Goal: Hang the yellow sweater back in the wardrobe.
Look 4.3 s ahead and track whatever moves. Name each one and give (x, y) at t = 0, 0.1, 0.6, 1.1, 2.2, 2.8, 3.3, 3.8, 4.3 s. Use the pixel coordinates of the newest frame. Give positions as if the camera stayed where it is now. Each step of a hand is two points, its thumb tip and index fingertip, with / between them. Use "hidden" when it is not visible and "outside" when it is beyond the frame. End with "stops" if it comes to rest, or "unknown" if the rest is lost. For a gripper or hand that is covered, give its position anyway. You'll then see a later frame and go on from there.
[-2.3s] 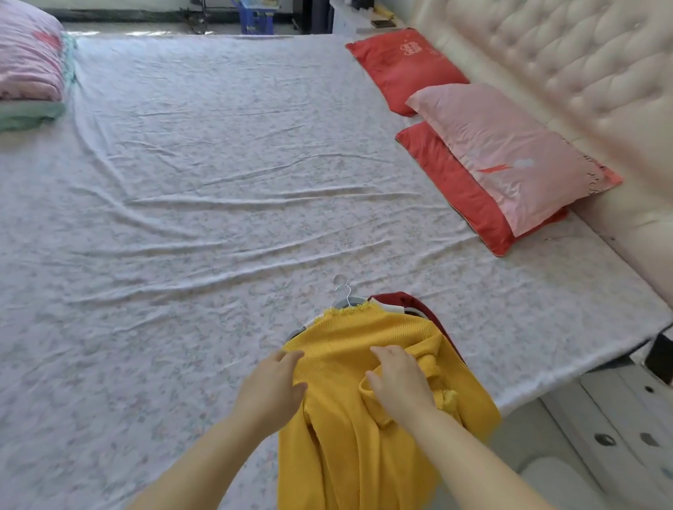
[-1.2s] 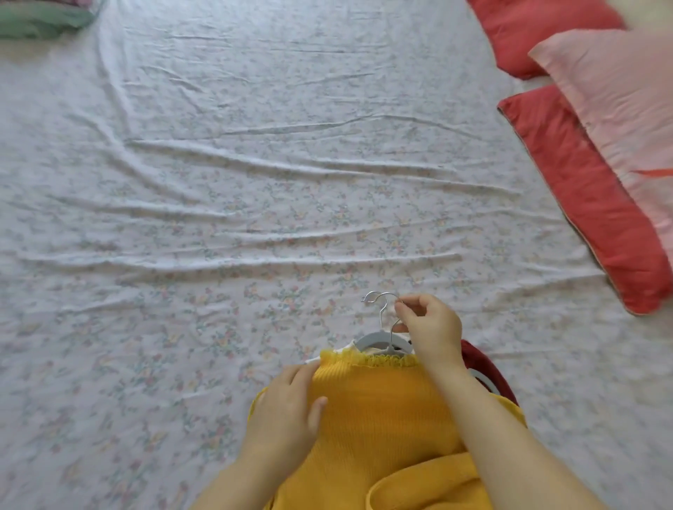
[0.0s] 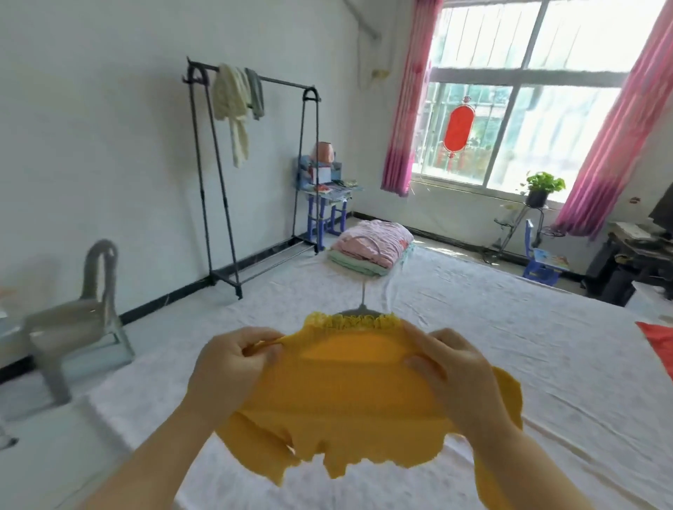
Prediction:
yellow ribbed sweater on hanger: (352, 400) (313, 390) (27, 430) outside hidden hidden hidden hidden hidden
left hand: (280, 344)/(287, 342) (215, 333)/(220, 325) outside unknown
right hand: (409, 354)/(404, 318) (350, 333)/(345, 299) outside unknown

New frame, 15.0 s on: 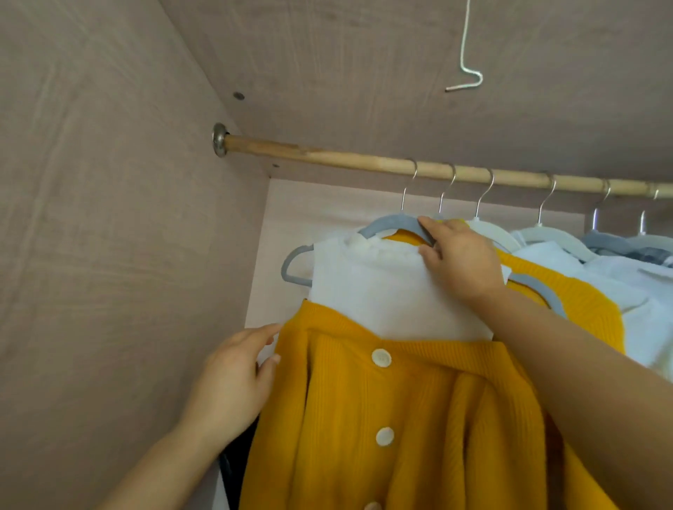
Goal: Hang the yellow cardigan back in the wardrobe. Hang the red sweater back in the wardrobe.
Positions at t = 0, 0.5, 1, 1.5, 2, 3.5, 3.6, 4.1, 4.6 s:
left hand: (277, 349)/(283, 312) outside/(214, 478) unknown
right hand: (424, 245)/(423, 216) outside/(296, 486) unknown

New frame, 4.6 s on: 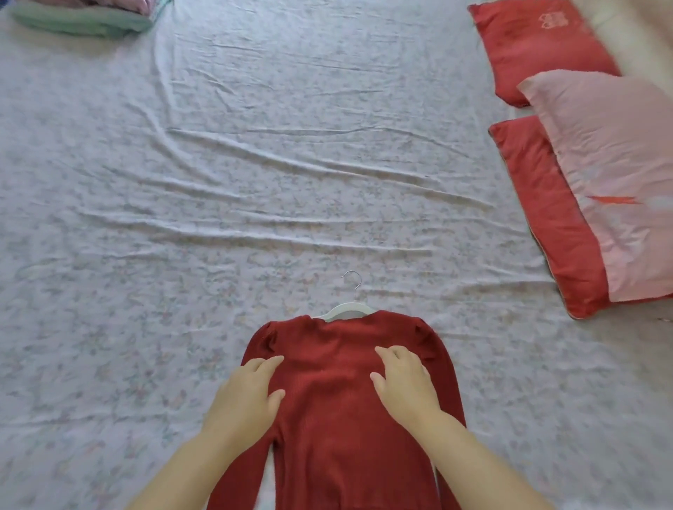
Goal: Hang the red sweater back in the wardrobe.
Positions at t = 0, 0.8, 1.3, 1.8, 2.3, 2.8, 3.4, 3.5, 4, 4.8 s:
dark red sweater on hanger: (342, 415) (349, 391) (281, 483) hidden hidden hidden hidden hidden hidden hidden
left hand: (284, 381)/(283, 346) (298, 342)/(290, 313) (189, 443)/(193, 395) unknown
right hand: (372, 365)/(376, 338) (357, 318)/(356, 312) (262, 406)/(234, 370) unknown

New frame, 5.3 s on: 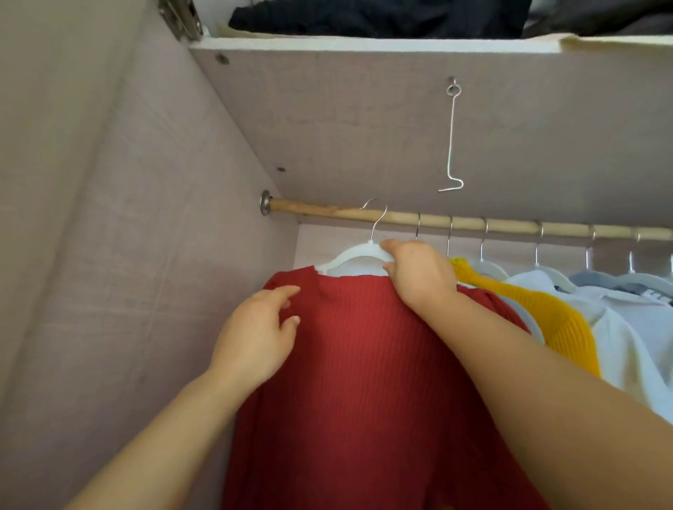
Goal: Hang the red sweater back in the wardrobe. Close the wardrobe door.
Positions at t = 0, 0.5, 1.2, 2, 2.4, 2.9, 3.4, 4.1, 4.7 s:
dark red sweater on hanger: (363, 405) (353, 374) (379, 472) (379, 472) (379, 472) (379, 472) (379, 472) hidden hidden
white wardrobe door with gold scrollwork: (53, 158) (53, 158) (53, 158) (53, 158) (53, 158) hidden hidden (299, 462) (277, 397)
left hand: (293, 315)/(297, 280) (294, 320)/(297, 289) (288, 379)/(290, 340) unknown
right hand: (391, 258)/(385, 247) (374, 266)/(371, 253) (367, 338)/(359, 303) unknown

